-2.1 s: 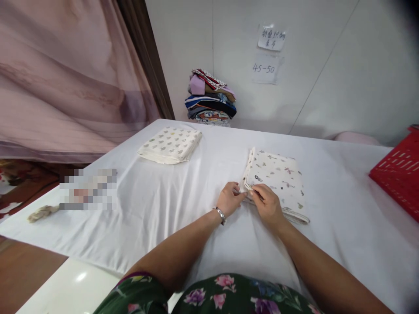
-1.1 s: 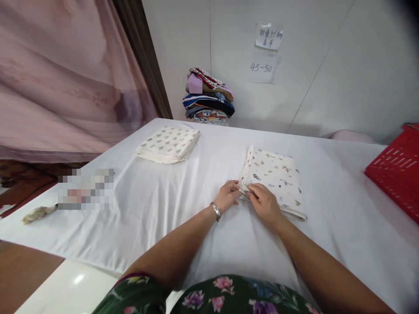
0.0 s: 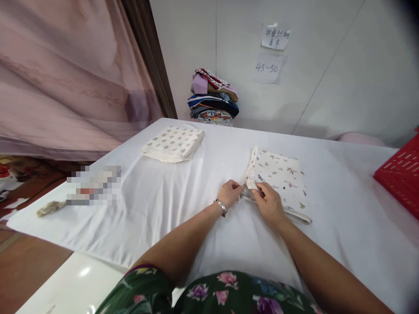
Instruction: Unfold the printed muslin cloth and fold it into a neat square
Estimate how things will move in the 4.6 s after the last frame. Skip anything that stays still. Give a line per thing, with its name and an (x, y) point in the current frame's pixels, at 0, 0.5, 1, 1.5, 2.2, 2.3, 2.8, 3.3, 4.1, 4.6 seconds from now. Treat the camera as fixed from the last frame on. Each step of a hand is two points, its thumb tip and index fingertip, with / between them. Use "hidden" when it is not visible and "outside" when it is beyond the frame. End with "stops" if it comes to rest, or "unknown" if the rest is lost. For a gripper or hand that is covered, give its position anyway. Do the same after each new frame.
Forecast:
left hand: (244, 187)/(240, 190) (245, 191)/(243, 184) (243, 189)/(246, 186) (244, 188)/(246, 187) (243, 190)/(241, 193) (244, 189)/(241, 192) (247, 186)/(245, 189) (249, 197)/(242, 198) (246, 187)/(242, 185) (248, 187)/(242, 184)
right hand: (255, 190)/(253, 188) (256, 189)/(254, 186) (255, 189)/(254, 186) (251, 192)/(250, 187) (258, 188)/(255, 186) (258, 188)/(256, 186) (252, 193)/(252, 185) (258, 190)/(254, 186) (256, 194)/(249, 189) (259, 201)/(250, 192)

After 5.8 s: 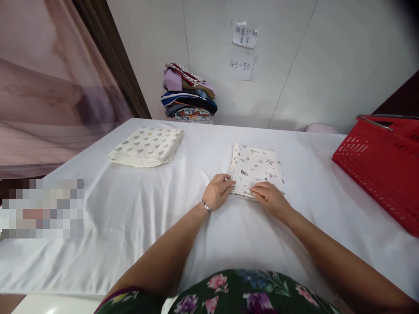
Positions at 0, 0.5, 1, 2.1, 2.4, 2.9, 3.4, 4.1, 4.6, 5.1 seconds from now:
left hand: (232, 187)/(236, 184) (233, 187)/(236, 187) (234, 188)/(236, 188) (234, 189)/(236, 187) (234, 187)/(237, 186) (233, 194)/(236, 190) (229, 191)/(233, 191) (227, 193)/(233, 192) stops
right hand: (254, 192)/(249, 194) (255, 193)/(251, 193) (255, 192)/(251, 192) (255, 193)/(250, 193) (255, 191)/(251, 191) (254, 197)/(249, 194) (257, 199)/(248, 195) (243, 177)/(239, 168) (234, 159)/(236, 152) (230, 155)/(232, 148)

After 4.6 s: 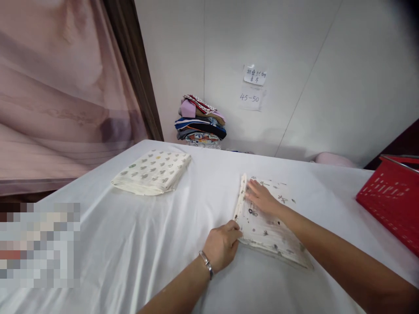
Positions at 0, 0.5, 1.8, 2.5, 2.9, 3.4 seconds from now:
left hand: (234, 240)/(243, 240) (233, 239)/(243, 240) (234, 240)/(244, 239) (234, 240)/(243, 239) (241, 241)/(243, 238) (250, 197)/(241, 196)
right hand: (245, 194)/(246, 184) (239, 187)/(242, 178) (252, 211)/(250, 195) (278, 222)/(276, 208) (297, 217)/(302, 210) (294, 216)/(293, 212)

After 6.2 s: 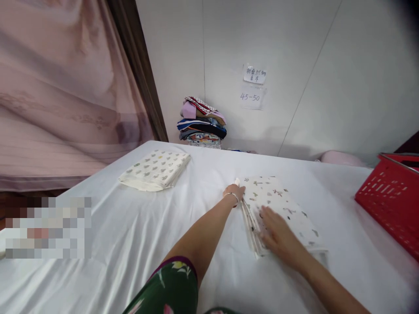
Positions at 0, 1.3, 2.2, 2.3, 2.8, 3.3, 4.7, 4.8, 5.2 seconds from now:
white muslin cloth with small animal and palm prints: (275, 211) (277, 209) (276, 210) (277, 211) (276, 212) (274, 214) (245, 221) (245, 222) (245, 226)
right hand: (263, 231)/(261, 211) (251, 251)/(246, 229) (251, 250)/(246, 230) (251, 250)/(246, 230) (258, 250)/(247, 232) (262, 260)/(249, 241) (285, 292)/(264, 272) (285, 295)/(265, 270) (290, 246)/(284, 233)

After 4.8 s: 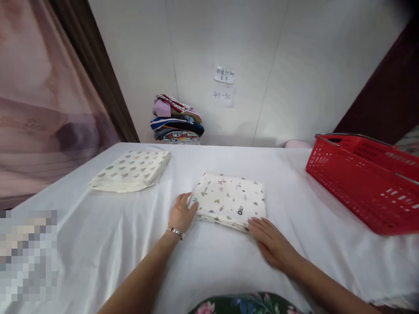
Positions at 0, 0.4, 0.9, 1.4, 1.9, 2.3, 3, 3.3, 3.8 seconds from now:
left hand: (195, 202)/(191, 194) (214, 213)/(214, 202) (213, 216)/(213, 204) stops
right hand: (263, 241)/(248, 228) (264, 207)/(259, 199) (263, 183)/(265, 186) (258, 184)/(264, 186) (259, 184)/(264, 188) (261, 188)/(265, 195) (256, 194)/(265, 199) (257, 193)/(265, 200) (256, 187)/(264, 194)

